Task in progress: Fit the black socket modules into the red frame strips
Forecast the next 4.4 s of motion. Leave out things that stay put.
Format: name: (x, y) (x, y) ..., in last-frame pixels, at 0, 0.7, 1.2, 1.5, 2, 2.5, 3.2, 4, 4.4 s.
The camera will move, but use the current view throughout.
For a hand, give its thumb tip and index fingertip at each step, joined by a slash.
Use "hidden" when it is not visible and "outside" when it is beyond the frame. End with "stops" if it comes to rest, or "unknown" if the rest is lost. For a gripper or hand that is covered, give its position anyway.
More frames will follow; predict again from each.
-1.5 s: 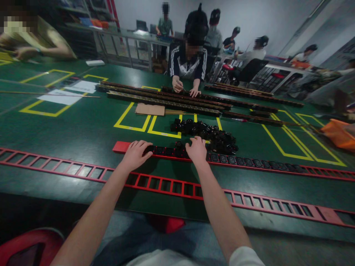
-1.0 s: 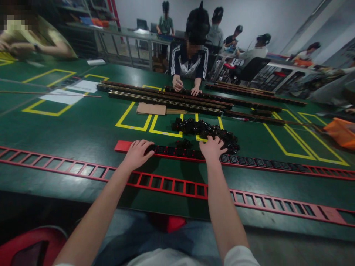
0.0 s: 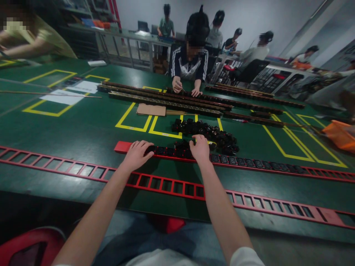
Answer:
black socket module: hidden hidden hidden hidden (170, 149) (169, 146) (140, 144) (141, 147) (142, 147)
left hand: (153, 151)/(154, 145) (153, 152)/(154, 146) (152, 153)/(154, 146) (152, 153)/(154, 146) (171, 139)/(168, 135) (170, 150)/(172, 138) (142, 148)/(143, 139) (141, 150)/(147, 142) (142, 150)/(148, 142)
right hand: (192, 141)/(192, 138) (189, 137)/(190, 134) (184, 133)/(185, 130) (177, 133)/(178, 134) (184, 130)/(183, 134) (170, 138)/(172, 141) (171, 139)/(169, 142) stops

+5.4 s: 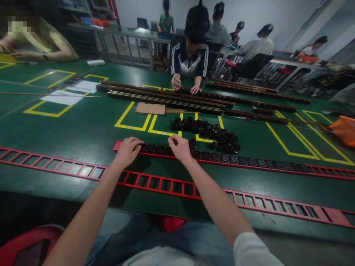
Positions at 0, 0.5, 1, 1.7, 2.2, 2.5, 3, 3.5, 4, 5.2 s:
black socket module: hidden hidden hidden hidden hidden hidden hidden (203, 132) (148, 145) (133, 141)
left hand: (141, 145)/(145, 144) (142, 146)/(147, 144) (143, 147)/(148, 143) (143, 147)/(148, 142) (143, 147)/(148, 142) (143, 147)/(148, 142) (142, 147)/(147, 144) (146, 152)/(147, 144) (146, 153)/(147, 137) (130, 145)/(131, 135)
right hand: (169, 139)/(167, 142) (169, 139)/(167, 142) (170, 138)/(168, 141) (218, 130)/(217, 126) (205, 133)/(204, 130) (201, 132)/(200, 132) (203, 136)/(202, 135) (204, 128)/(204, 127) (155, 138)/(151, 141) (147, 158)/(146, 141)

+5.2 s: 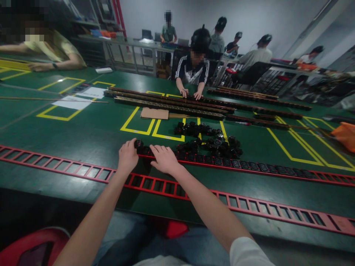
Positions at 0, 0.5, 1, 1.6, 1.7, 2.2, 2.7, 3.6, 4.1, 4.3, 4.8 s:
right hand: (151, 161)/(151, 145) (152, 161)/(146, 148) stops

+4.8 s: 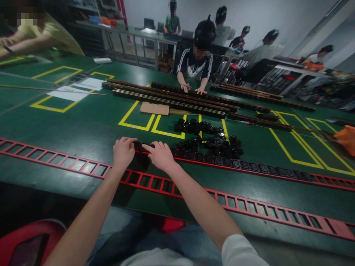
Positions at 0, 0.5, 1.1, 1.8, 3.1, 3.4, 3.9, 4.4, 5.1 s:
red frame strip with black sockets: (248, 168) (248, 168) (248, 168) (248, 168) (245, 169) (245, 170) (229, 169) (223, 167) (221, 166)
black socket module: (136, 146) (137, 146) (135, 146) hidden hidden hidden (4, 132) stops
left hand: (131, 143)/(137, 141) (134, 142)/(137, 140) (134, 142)/(138, 140) (140, 145)/(146, 144) (152, 154)/(155, 144) (155, 157)/(154, 147) (155, 158)/(154, 147) (154, 158)/(154, 148) (156, 162)/(154, 150)
right hand: (149, 155)/(143, 145) (149, 155)/(143, 145) (149, 155)/(145, 145) (150, 154)/(145, 145) (202, 163)/(202, 154) (201, 164)/(200, 156) (180, 163)/(184, 154) (179, 162)/(182, 153) (203, 168)/(206, 159)

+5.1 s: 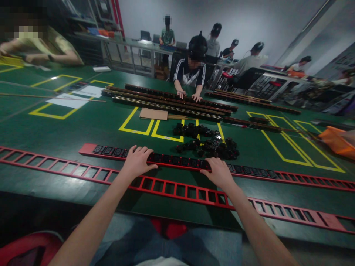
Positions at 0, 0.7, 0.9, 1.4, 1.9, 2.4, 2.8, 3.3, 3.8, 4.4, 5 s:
red frame strip with black sockets: (219, 166) (201, 166) (202, 164) (200, 166) (185, 164) (186, 164) (191, 166) (180, 166) (153, 162) stops
right hand: (202, 169)/(205, 161) (171, 165)/(178, 157) (188, 167)/(192, 156) (211, 172)/(216, 164) (187, 170)/(196, 163) (199, 172)/(203, 163) (210, 175)/(211, 166) (194, 175)/(196, 166) (167, 170)/(172, 163) (193, 176)/(195, 163) (199, 177)/(201, 167)

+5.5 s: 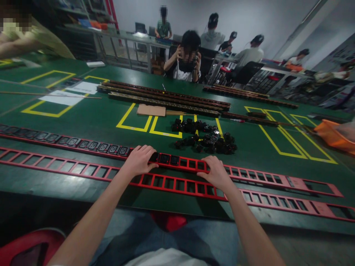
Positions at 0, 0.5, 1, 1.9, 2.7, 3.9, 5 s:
red frame strip with black sockets: (154, 158) (153, 158) (145, 156) (143, 154) stops
black socket module: hidden hidden hidden hidden (182, 147) (168, 157) (169, 157)
left hand: (158, 164)/(156, 154) (156, 163)/(155, 153) (157, 162)/(157, 153) (156, 160)/(157, 152) (167, 161)/(168, 154) stops
right hand: (198, 170)/(201, 162) (197, 170)/(199, 161) (187, 169)/(190, 159) (182, 168)/(186, 157) (179, 150)/(179, 145) (172, 162)/(173, 160) (172, 161)/(171, 159)

